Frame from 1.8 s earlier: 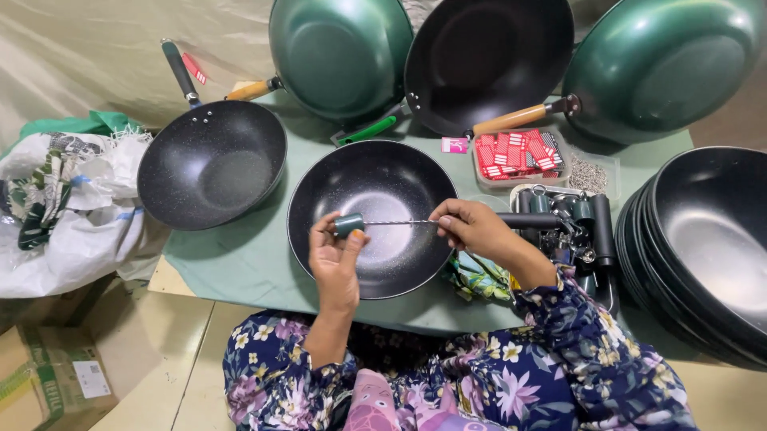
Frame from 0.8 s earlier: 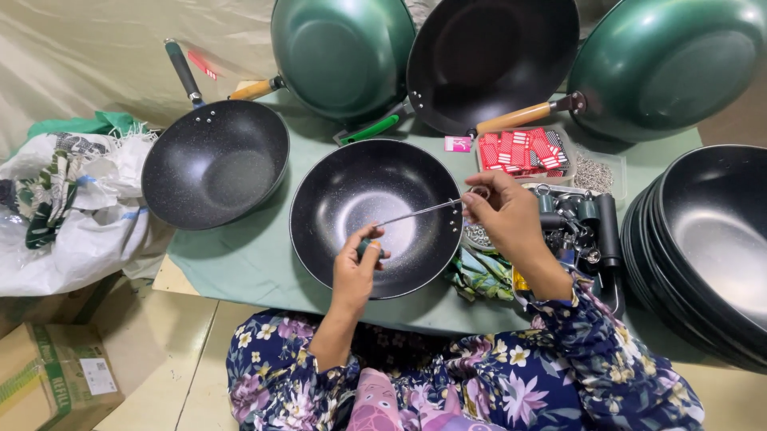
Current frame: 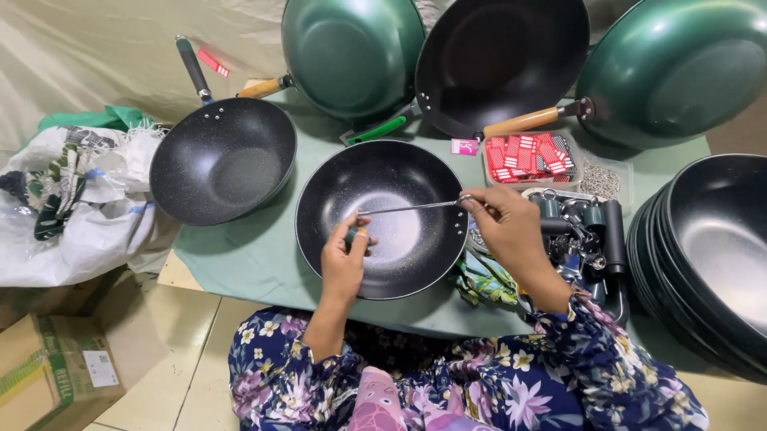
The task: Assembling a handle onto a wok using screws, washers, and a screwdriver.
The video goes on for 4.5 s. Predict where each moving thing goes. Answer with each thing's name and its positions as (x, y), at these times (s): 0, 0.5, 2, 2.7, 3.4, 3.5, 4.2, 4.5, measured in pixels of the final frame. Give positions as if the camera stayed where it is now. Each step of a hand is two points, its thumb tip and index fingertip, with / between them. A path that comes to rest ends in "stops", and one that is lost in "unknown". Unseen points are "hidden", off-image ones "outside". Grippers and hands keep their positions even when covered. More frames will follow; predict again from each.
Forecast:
dark green handle end cap: (354, 241) (343, 239) (332, 237) (368, 249) (347, 232) (344, 228) (343, 207) (343, 195)
long metal bolt with ring end: (413, 208) (390, 218) (389, 218) (420, 213) (405, 208) (401, 209) (418, 211) (410, 204)
left hand: (362, 234)/(361, 214) (351, 230)/(347, 194) (347, 223)/(347, 204) (381, 243)/(378, 224) (362, 227)/(353, 200) (358, 220)/(350, 190) (388, 216)/(398, 189) (342, 195)/(332, 162)
right hand: (463, 200)/(461, 192) (435, 229)/(429, 234) (439, 225)/(432, 228) (464, 193)/(458, 191) (464, 209)/(454, 199) (453, 216)/(443, 211) stops

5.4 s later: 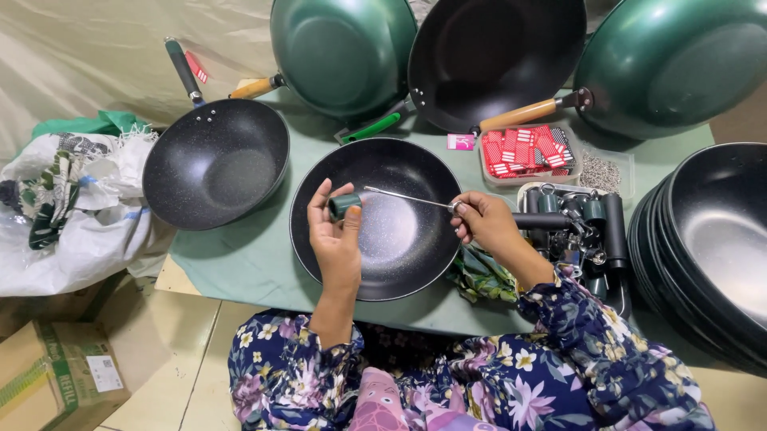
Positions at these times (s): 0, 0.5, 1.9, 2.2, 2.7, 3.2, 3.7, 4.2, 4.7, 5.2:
dark green handle end cap: (344, 205) (357, 211) (448, 208) (501, 193) (669, 216) (693, 231) (609, 218) (578, 226) stops
long metal bolt with ring end: (412, 199) (412, 206) (414, 209) (466, 195) (622, 211) (646, 226) (582, 219) (600, 226) stops
left hand: (357, 208)/(325, 183) (378, 210)/(356, 194) (409, 201)/(422, 190) (462, 192)/(472, 181) (495, 240)/(494, 206) (475, 226)/(485, 212) (476, 225)/(483, 212) (480, 230)/(483, 215) stops
right hand: (461, 205)/(452, 206) (463, 209)/(453, 210) (468, 196)/(457, 198) (513, 179)/(518, 170) (670, 212)/(701, 197) (696, 229)/(730, 212) (614, 209)/(633, 195) (582, 220)/(592, 209) (590, 218)/(594, 208) (611, 224)/(601, 219)

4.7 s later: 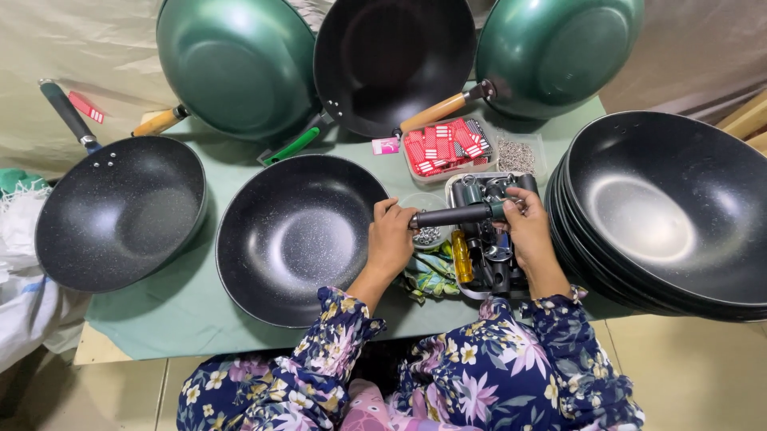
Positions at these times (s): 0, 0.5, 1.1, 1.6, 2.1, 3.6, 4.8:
dark green handle end cap: (500, 210) (501, 209) (498, 209) (497, 208) (496, 207) (484, 204) (484, 198)
right hand: (511, 200)/(513, 190) (529, 202)/(521, 199) (527, 201)/(517, 201) (524, 203)/(520, 195) (511, 214)/(508, 188) (486, 221)/(487, 194) (488, 213)/(486, 188)

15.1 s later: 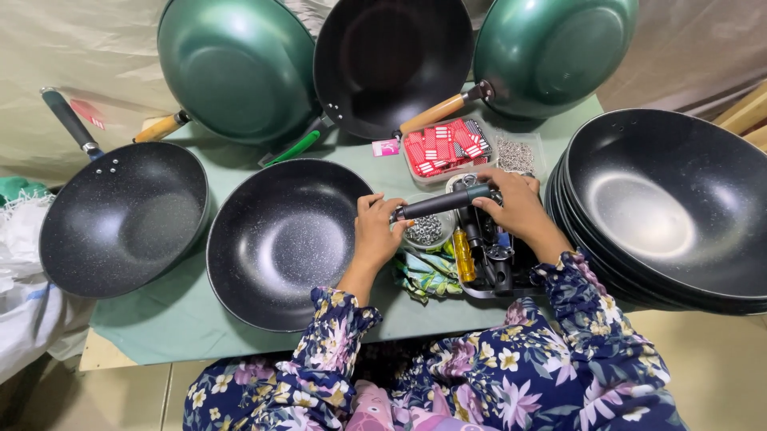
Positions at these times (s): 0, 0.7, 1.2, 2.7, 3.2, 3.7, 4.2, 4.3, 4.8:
right hand: (474, 204)/(477, 178) (476, 212)/(480, 181) (476, 200)/(478, 184) (474, 207)/(469, 190) (494, 202)/(481, 182) (492, 189)/(496, 175) (495, 183)/(493, 176) (496, 183)/(493, 176) (496, 198)/(491, 170)

